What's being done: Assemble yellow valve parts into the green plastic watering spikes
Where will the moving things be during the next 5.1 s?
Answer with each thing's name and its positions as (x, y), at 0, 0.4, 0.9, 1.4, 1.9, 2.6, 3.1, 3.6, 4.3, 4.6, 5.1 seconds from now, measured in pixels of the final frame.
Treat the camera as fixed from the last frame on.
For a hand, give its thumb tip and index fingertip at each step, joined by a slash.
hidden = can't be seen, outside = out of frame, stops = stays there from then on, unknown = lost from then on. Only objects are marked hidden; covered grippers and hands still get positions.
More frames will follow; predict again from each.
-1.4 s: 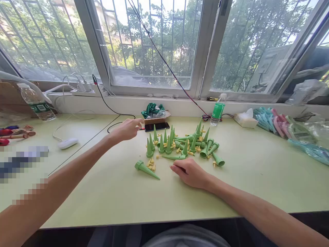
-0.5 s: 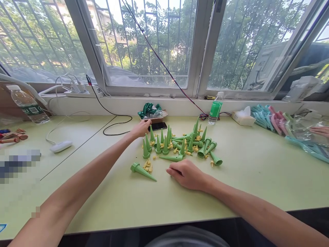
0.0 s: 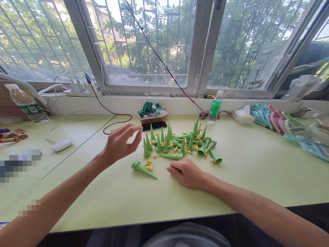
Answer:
green plastic watering spike: (143, 169) (143, 169) (143, 169) (146, 171) (145, 168) (140, 156) (139, 155) (145, 158) (157, 163) stops
left hand: (140, 133)/(143, 132) (164, 172)/(163, 171) (162, 175)/(156, 171) (153, 178)/(146, 165) (150, 178)/(137, 170) (149, 155)/(131, 160) (146, 149)/(130, 158) (152, 153)/(136, 162) (162, 162)/(159, 165) stops
right hand: (169, 168)/(180, 174) (168, 170)/(177, 176) (176, 161)/(185, 168) (177, 162)/(184, 167) (176, 165)/(183, 171) (166, 169)/(171, 172) (149, 169)/(150, 171) (161, 177)/(163, 176) (170, 165)/(166, 165) (173, 161)/(171, 163) (176, 160)/(176, 164)

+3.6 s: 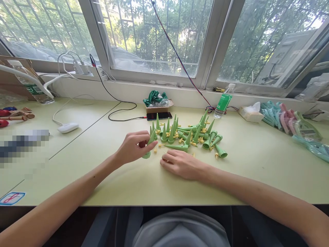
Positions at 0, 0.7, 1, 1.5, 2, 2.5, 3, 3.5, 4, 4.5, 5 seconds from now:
green plastic watering spike: (150, 145) (162, 152) (162, 152) (162, 152) (163, 150) stops
left hand: (156, 142)/(140, 149) (166, 151)/(162, 154) (166, 151)/(163, 154) (167, 152)/(162, 155) (166, 152)/(158, 156) (166, 150)/(162, 153) (164, 147)/(164, 150) (166, 151)/(160, 156) (166, 156)/(166, 158) (167, 153)/(163, 155) (169, 150)/(167, 153)
right hand: (164, 165)/(165, 165) (173, 155)/(169, 154) (176, 151)/(174, 154) (179, 151)/(178, 155) (175, 154)/(175, 159) (176, 154)/(174, 157) (174, 152)/(173, 155) (173, 153)/(172, 153) (173, 154)/(174, 156) (172, 153)/(171, 155) (173, 152)/(170, 153)

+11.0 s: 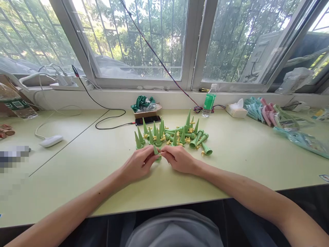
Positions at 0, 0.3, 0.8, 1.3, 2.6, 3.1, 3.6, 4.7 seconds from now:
left hand: (156, 155)/(155, 160) (155, 155)/(155, 159) (155, 156)/(154, 160) (156, 155)/(154, 159) (158, 156)/(154, 163) (160, 157)/(157, 162) (158, 148)/(149, 156) (159, 151)/(153, 158)
right hand: (162, 153)/(162, 158) (161, 154)/(161, 158) (161, 154)/(160, 158) (161, 153)/(161, 157) (162, 156)/(163, 160) (163, 154)/(168, 162) (162, 154)/(160, 152) (162, 154)/(160, 150)

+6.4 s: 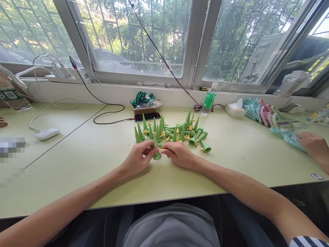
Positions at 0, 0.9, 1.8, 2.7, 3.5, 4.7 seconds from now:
left hand: (158, 149)/(152, 155) (160, 148)/(156, 153) (158, 152)/(156, 158) (158, 143)/(153, 150) (160, 155)/(159, 158) (159, 146)/(155, 153)
right hand: (162, 150)/(165, 156) (162, 148)/(162, 146) (164, 150)/(168, 157) (161, 149)/(161, 149) (164, 147)/(169, 157) (163, 148)/(164, 152)

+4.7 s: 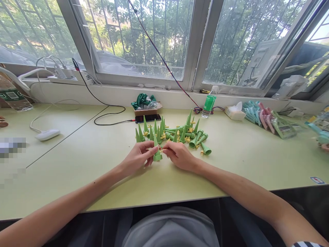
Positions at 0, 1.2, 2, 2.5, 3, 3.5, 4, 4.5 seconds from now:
left hand: (160, 148)/(156, 155) (158, 145)/(153, 153) (162, 159)/(163, 158) (163, 154)/(158, 155) (160, 147)/(158, 152) (161, 150)/(158, 152) (163, 158)/(163, 157) (162, 152)/(160, 151)
right hand: (164, 150)/(164, 154) (163, 151)/(161, 150) (165, 149)/(172, 157) (163, 148)/(163, 149) (163, 150)/(162, 150) (163, 150)/(167, 155) (164, 149)/(171, 158) (164, 148)/(168, 156)

